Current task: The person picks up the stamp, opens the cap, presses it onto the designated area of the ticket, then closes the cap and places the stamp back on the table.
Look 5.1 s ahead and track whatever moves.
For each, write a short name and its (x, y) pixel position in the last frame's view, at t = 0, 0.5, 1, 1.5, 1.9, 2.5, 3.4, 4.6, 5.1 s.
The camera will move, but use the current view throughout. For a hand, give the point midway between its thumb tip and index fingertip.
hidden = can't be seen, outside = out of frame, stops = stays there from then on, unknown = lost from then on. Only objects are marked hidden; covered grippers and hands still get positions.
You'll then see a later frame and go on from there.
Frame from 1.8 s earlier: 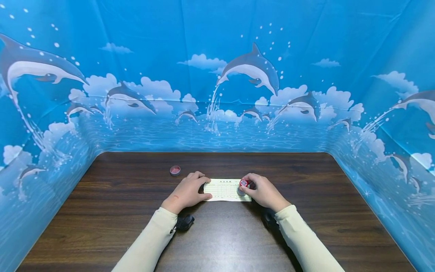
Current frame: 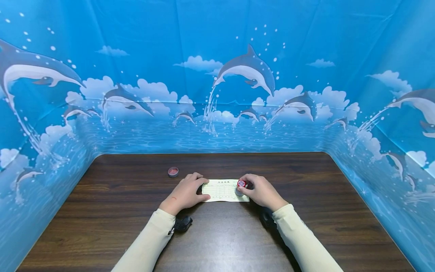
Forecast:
red and gray stamp: (241, 187) (241, 187) (241, 187) (241, 187) (240, 187) (241, 187) (240, 187) (245, 178) (248, 174)
right hand: (233, 188) (233, 188) (233, 188) (233, 188) (233, 188) (233, 188) (233, 188) (241, 178) (244, 173)

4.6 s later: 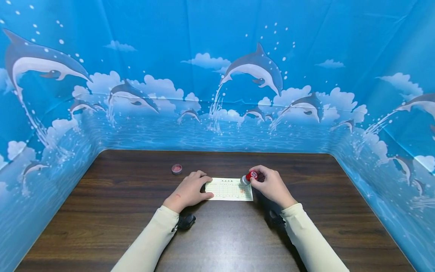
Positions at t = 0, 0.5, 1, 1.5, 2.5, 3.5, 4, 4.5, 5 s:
red and gray stamp: (249, 178) (252, 174) (250, 171) (252, 168) (254, 168) (249, 169) (244, 170) (239, 173) (237, 173)
round gray stamp cap: (177, 169) (177, 169) (177, 169) (177, 169) (177, 169) (193, 168) (206, 170) (215, 172) (218, 177)
left hand: (208, 187) (208, 188) (208, 188) (208, 187) (173, 168) (191, 168) (203, 170) (213, 172) (216, 179)
right hand: (245, 177) (248, 173) (247, 172) (251, 168) (253, 169) (249, 169) (243, 171) (237, 173) (236, 174)

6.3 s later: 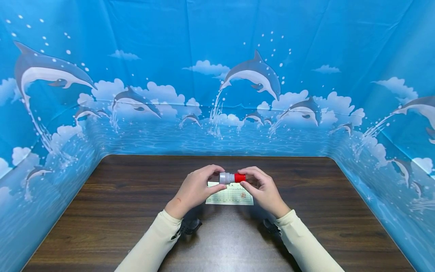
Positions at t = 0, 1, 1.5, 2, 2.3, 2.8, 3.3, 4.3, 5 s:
red and gray stamp: (235, 178) (235, 179) (235, 179) (235, 179) (235, 180) (235, 180) (236, 180) (240, 176) (265, 170)
round gray stamp cap: (224, 178) (224, 178) (225, 179) (225, 179) (225, 180) (225, 180) (226, 180) (230, 176) (261, 172)
left hand: (220, 181) (221, 181) (223, 181) (223, 180) (223, 183) (224, 183) (224, 183) (220, 178) (209, 191)
right hand: (234, 179) (234, 180) (233, 181) (233, 182) (233, 182) (233, 182) (233, 182) (237, 177) (262, 167)

